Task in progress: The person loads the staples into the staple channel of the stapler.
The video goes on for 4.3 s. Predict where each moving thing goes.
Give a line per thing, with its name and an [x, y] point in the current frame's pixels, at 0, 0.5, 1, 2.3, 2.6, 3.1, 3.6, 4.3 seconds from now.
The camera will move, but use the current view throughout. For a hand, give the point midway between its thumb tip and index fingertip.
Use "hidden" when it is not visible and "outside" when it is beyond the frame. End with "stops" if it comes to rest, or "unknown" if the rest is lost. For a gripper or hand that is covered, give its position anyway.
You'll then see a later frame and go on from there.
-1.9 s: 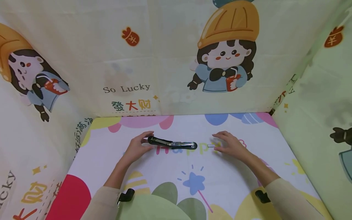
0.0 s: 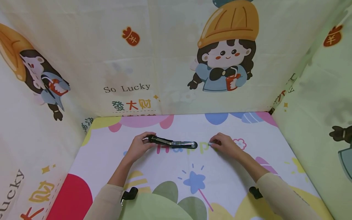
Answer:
silver strip of staples: [211, 144] [205, 141] [196, 139] [177, 142] stops
right hand: [211, 146] [205, 143] [196, 141] [178, 145] stops

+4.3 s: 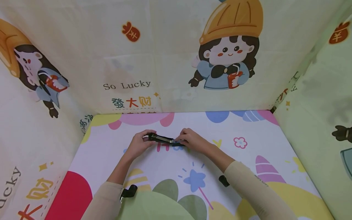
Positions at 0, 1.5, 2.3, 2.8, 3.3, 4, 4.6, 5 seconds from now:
left hand: [154, 139] [155, 138] [154, 138] [155, 138] [155, 138] [155, 136] [161, 134] [167, 133]
right hand: [178, 143] [188, 145] [192, 143] [195, 144] stops

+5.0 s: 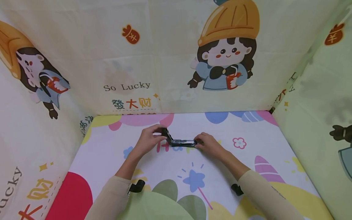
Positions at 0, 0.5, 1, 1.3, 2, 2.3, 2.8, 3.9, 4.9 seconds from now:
black stapler: [177, 141] [179, 140] [181, 140] [182, 140] [184, 141] [184, 141] [185, 141] stops
left hand: [166, 134] [172, 134] [178, 135] [181, 136] [187, 137] [189, 138] [191, 139] stops

